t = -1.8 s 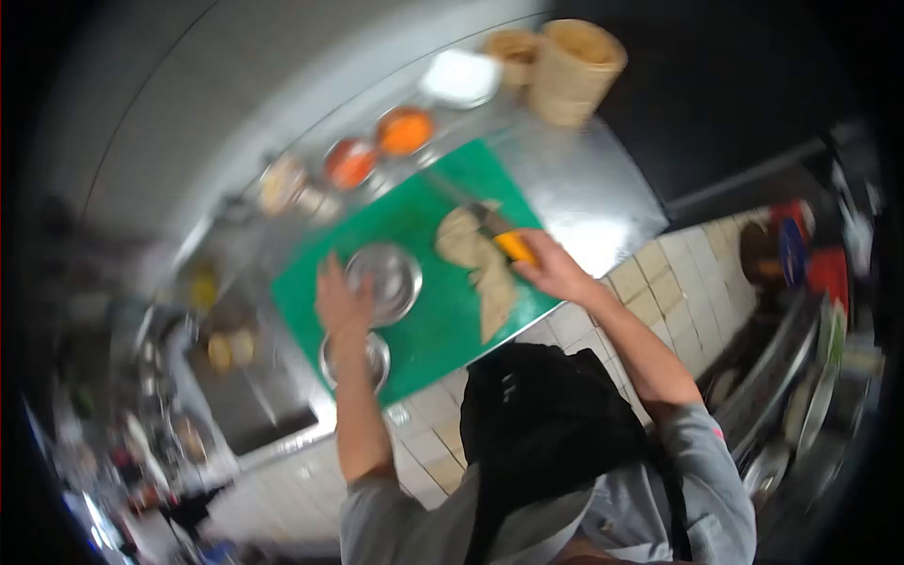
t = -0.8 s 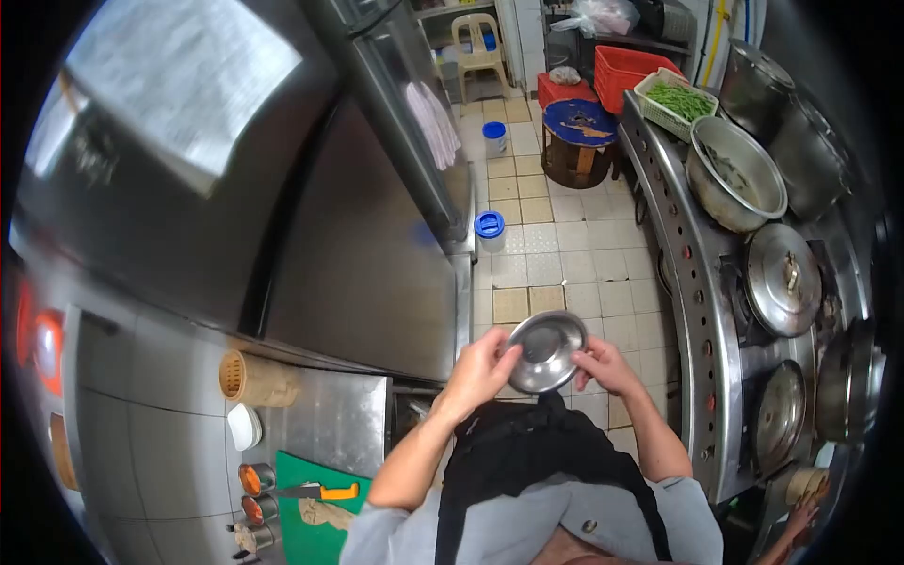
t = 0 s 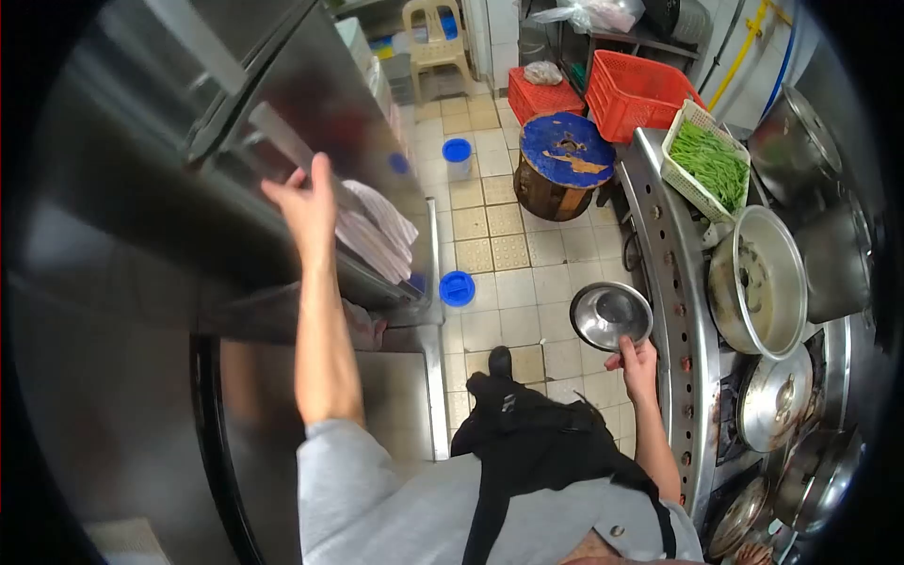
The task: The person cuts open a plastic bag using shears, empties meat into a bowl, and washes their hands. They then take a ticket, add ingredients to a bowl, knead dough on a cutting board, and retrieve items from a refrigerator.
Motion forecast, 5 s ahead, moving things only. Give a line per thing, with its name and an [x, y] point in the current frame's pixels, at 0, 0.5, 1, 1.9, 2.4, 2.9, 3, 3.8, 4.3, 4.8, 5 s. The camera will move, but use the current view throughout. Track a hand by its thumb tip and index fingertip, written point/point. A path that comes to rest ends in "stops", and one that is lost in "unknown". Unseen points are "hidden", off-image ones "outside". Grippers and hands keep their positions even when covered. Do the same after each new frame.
stainless steel bowl: [612, 315] [601, 242] [545, 84] [545, 185] [473, 222] [465, 228] [462, 230] [456, 225] [444, 222] [435, 225] [427, 224]
yellow round lid: hidden hidden [366, 193] [366, 193] [366, 193] [370, 197] [368, 196] [390, 243] [375, 234] stops
grey refrigerator door with bar handle: [332, 162] [318, 175] [455, 146] stops
left hand: [320, 162]/[267, 180] [346, 133]/[327, 143] [501, 242]/[481, 241] [385, 229]/[381, 235] [378, 217]/[368, 213] [381, 211]/[376, 208] [383, 205]/[375, 202] [399, 245]/[389, 245] [388, 226]/[376, 229] [382, 216]/[373, 207] [381, 212]/[372, 207]
right hand: [623, 339]/[618, 341] [608, 260]/[605, 263] [545, 101]/[541, 103] [557, 185]/[557, 190] [480, 211]/[487, 217] [471, 218]/[475, 223] [468, 219]/[472, 225] [463, 216]/[467, 221] [450, 214]/[454, 219] [442, 217]/[447, 222] [435, 216]/[439, 221]

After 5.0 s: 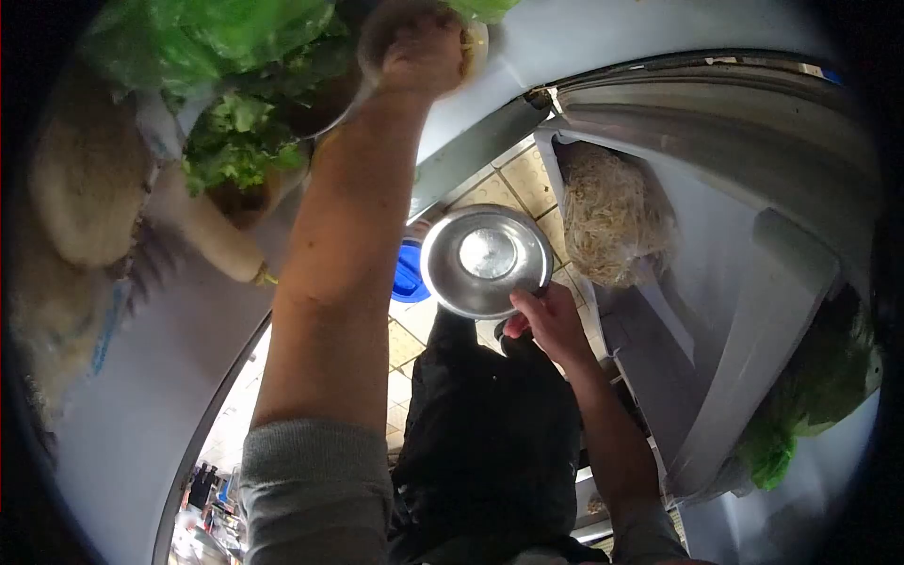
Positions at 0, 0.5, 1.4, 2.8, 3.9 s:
stainless steel bowl: [486, 261] [471, 236] [465, 217] [525, 346] [519, 520]
yellow round lid: [348, 171] [348, 171] [348, 171] [352, 208] [332, 268]
handful of pale yellow vegetable strips: [463, 45] [433, 61] [476, 222] [524, 348] [522, 515]
left hand: [454, 63]/[454, 25] [463, 39]/[453, 23] [452, 248]/[479, 201] [361, 211]/[349, 186] [490, 540]/[503, 508]
right hand: [515, 293]/[507, 299] [501, 270]/[490, 278] [492, 252]/[483, 261] [551, 366]/[548, 369] [580, 526]/[574, 507]

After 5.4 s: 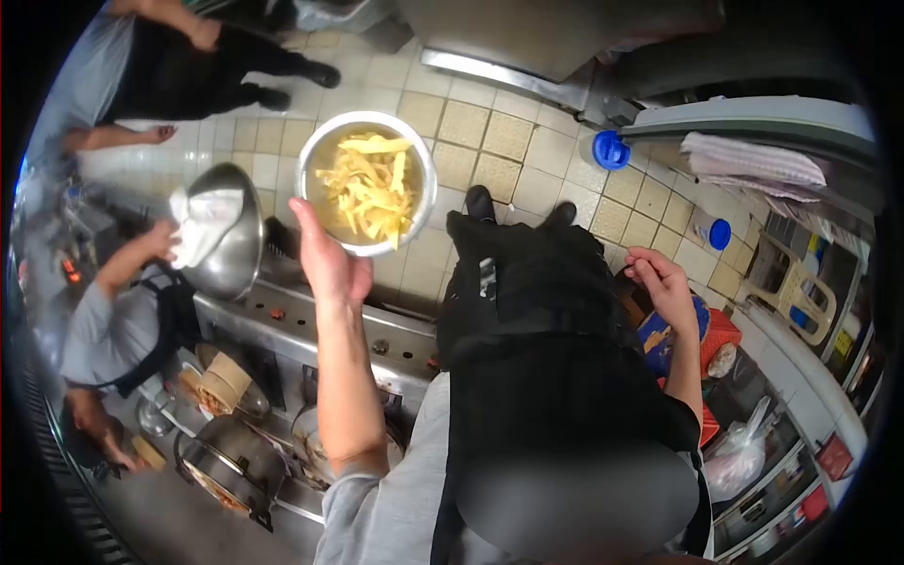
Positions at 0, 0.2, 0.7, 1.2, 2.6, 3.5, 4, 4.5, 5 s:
stainless steel bowl: [366, 184] [328, 165] [430, 92] [336, 36] outside outside outside outside outside
handful of pale yellow vegetable strips: [367, 185] [329, 169] [432, 91] [338, 35] outside outside outside outside outside
left hand: [296, 203]/[338, 173] [252, 189]/[291, 159] [354, 105]/[400, 88] [279, 55]/[318, 36] [150, 8]/outside [142, 10]/[158, 5] unknown
right hand: [641, 263]/[632, 254] [631, 226]/[620, 219] [621, 91]/[609, 96] [536, 7]/[524, 15] outside outside outside outside outside

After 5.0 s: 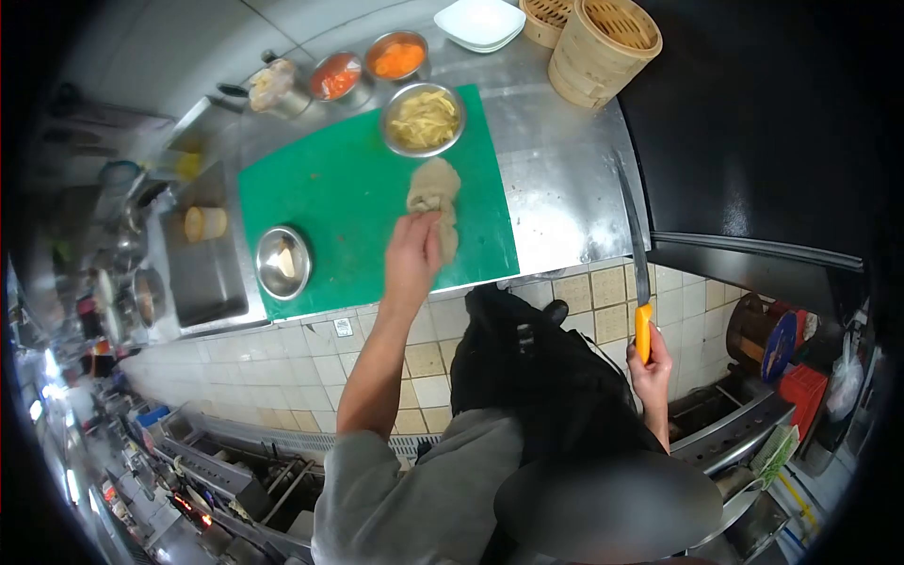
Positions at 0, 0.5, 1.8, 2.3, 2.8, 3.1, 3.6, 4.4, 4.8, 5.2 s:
knife with orange handle: [640, 275] [668, 311] [677, 334] [620, 296] [538, 271] [506, 266] [528, 270] [559, 268] [561, 270] [569, 282]
beige wiping cloth: [434, 202] [502, 183] [474, 174] [372, 306] [307, 273] [284, 184] [378, 199] [341, 255] [322, 174] [410, 190]
left hand: [433, 230]/[435, 209] [498, 204]/[499, 177] [525, 206]/[529, 190] [368, 322]/[353, 309] [296, 287]/[287, 277] [272, 195]/[258, 180] [352, 220]/[354, 198] [353, 279]/[335, 256] [306, 193]/[296, 171] [408, 229]/[423, 212]
right hand: [630, 347]/[643, 321] [652, 378]/[667, 355] [665, 398]/[677, 376] [642, 367]/[647, 338] [560, 350]/[564, 318] [525, 351]/[531, 317] [541, 353]/[549, 322] [577, 348]/[582, 317] [575, 353]/[582, 322] [574, 366]/[584, 337]

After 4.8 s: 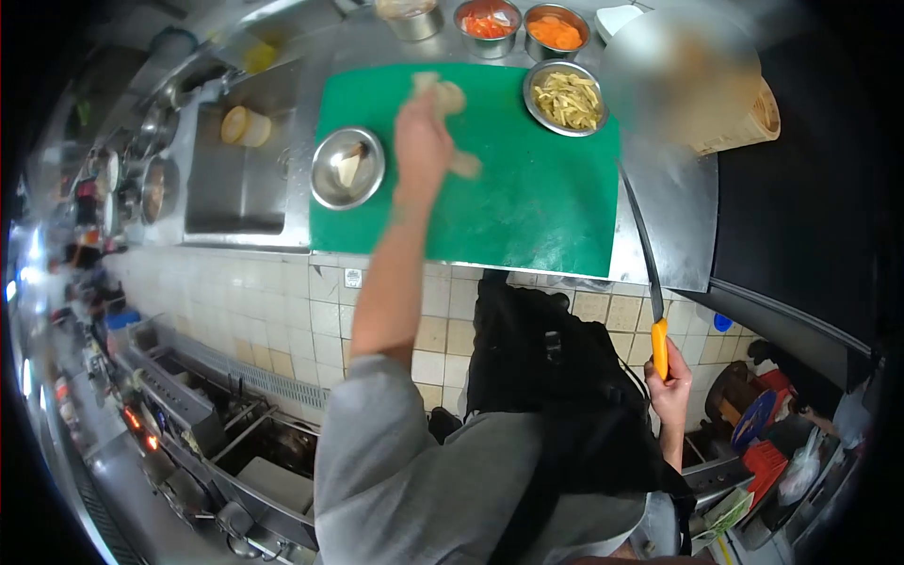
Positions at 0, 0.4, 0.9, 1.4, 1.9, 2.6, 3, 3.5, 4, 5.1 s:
stainless steel bowl: [565, 99] [565, 99] [565, 99] [565, 99] [565, 99] [569, 98] [573, 106] [568, 133] stops
knife with orange handle: [654, 287] [653, 299] [685, 322] [684, 309] [537, 198] [507, 193] [508, 220] stops
beige wiping cloth: [442, 107] [524, 160] [466, 143] [614, 293] [508, 206] [402, 86] stops
handful of pale yellow vegetable strips: [566, 99] [566, 99] [566, 99] [566, 99] [566, 99] [570, 97] [577, 105] [568, 133] stops
dark steel refrigerator door: [784, 332] [784, 332] [784, 332] [784, 332] [784, 332] [784, 332] [784, 332] [822, 324] [811, 334] [775, 423]
left hand: [435, 118]/[434, 91] [527, 199]/[551, 188] [481, 178]/[483, 150] [606, 301]/[626, 288] [503, 183]/[500, 163] [560, 145]/[574, 124] [577, 150]/[591, 138] [624, 238]/[643, 221] [668, 380]/[667, 363] [690, 390]/[683, 382]
right hand: [648, 365]/[659, 339] [641, 377]/[654, 353] [660, 392]/[676, 368] [661, 377]/[675, 354] [578, 298]/[585, 258] [579, 251]/[582, 211] [791, 412]/[798, 405] [857, 379]/[859, 369] [861, 390]/[857, 385] [788, 515]/[784, 514]

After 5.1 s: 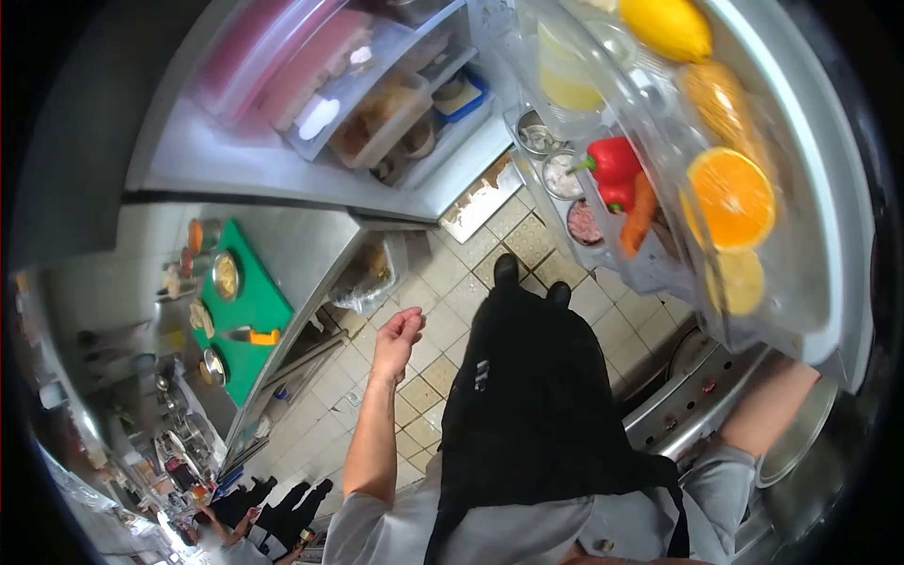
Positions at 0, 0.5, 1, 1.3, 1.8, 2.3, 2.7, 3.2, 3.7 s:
dark steel refrigerator door: [671, 177] [671, 154] [664, 183] [655, 180] [616, 188] [631, 180] [627, 180] [630, 181] [641, 182]
left hand: [415, 316]/[419, 310] [414, 210]/[417, 210] [437, 156]/[429, 153] [437, 164]/[424, 147] [438, 174]/[430, 160] [434, 172]/[429, 164] [435, 129]/[428, 125] [384, 74]/[388, 72] [371, 76]/[372, 75]
right hand: [879, 299]/[864, 313] [830, 231]/[819, 231] [808, 231]/[798, 229] [783, 257]/[774, 254] [742, 253]/[735, 250] [732, 248]/[726, 244] [725, 257]/[721, 252] [726, 251]/[722, 246] [728, 243]/[723, 237]

